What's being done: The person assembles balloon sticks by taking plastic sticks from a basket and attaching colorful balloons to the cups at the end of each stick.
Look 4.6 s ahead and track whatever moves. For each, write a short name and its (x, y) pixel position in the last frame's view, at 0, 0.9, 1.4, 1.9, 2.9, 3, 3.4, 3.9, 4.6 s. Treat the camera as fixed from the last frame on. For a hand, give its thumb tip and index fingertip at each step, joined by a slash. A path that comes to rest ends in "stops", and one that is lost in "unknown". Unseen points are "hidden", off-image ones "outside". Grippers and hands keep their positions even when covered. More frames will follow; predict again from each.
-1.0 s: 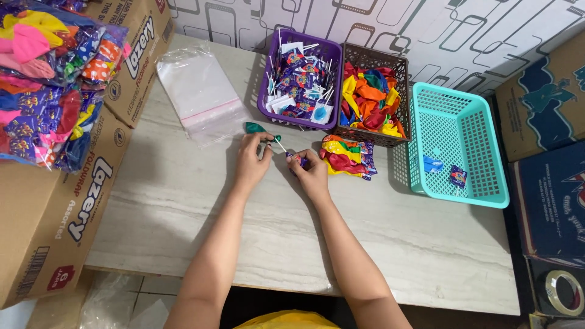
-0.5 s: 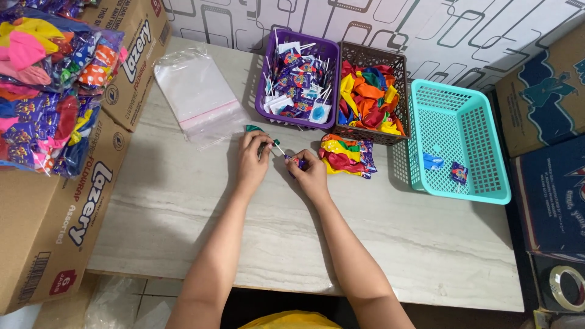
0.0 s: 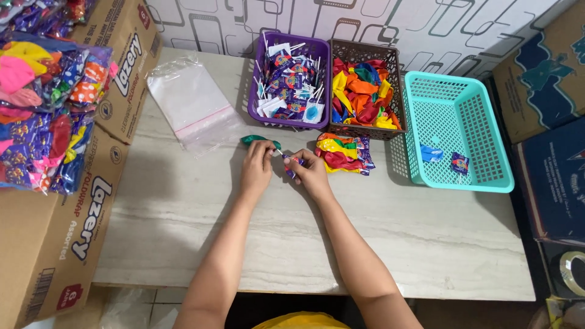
green balloon: (258, 141) (284, 137) (288, 138) (290, 139) (283, 138) (284, 138) (286, 135) (284, 138) (286, 142)
purple-wrapped lollipop on white stick: (292, 165) (294, 164) (292, 161) (285, 161) (282, 159) (283, 158) (281, 156) (284, 162) (284, 165)
left hand: (270, 149)/(273, 149) (288, 157)/(286, 154) (297, 170)/(288, 152) (288, 171)/(285, 153) (282, 156)/(277, 148) (284, 157)/(278, 148) (282, 153)/(277, 146) (281, 154)/(279, 150) (277, 152)/(280, 154)
right hand: (285, 160)/(289, 162) (291, 154)/(293, 151) (301, 148)/(298, 148) (293, 155)/(294, 150) (288, 154)/(288, 153) (290, 155)/(289, 153) (288, 155)/(288, 150) (289, 157)/(289, 150) (287, 159)/(287, 155)

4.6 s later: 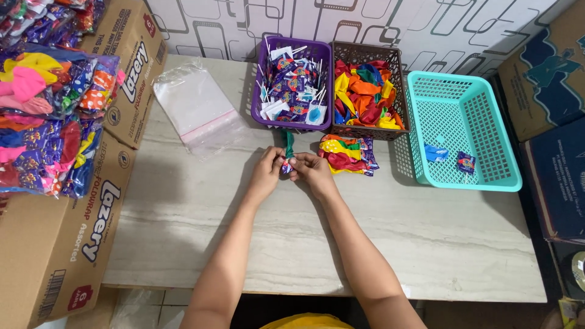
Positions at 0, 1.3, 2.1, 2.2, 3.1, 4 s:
green balloon: (289, 143) (290, 143) (289, 143) (288, 144) (278, 152) (288, 153)
purple-wrapped lollipop on white stick: (287, 166) (288, 162) (289, 163) (289, 164) (295, 167) (325, 161)
left hand: (280, 154)/(283, 156) (285, 165)/(292, 148) (288, 164)/(288, 149) (288, 163)/(289, 148) (275, 154)/(273, 146) (281, 155)/(265, 138)
right hand: (290, 161)/(290, 157) (293, 158)/(292, 155) (292, 156)/(290, 157) (292, 155)/(291, 157) (291, 161)/(289, 156) (319, 162)/(319, 157)

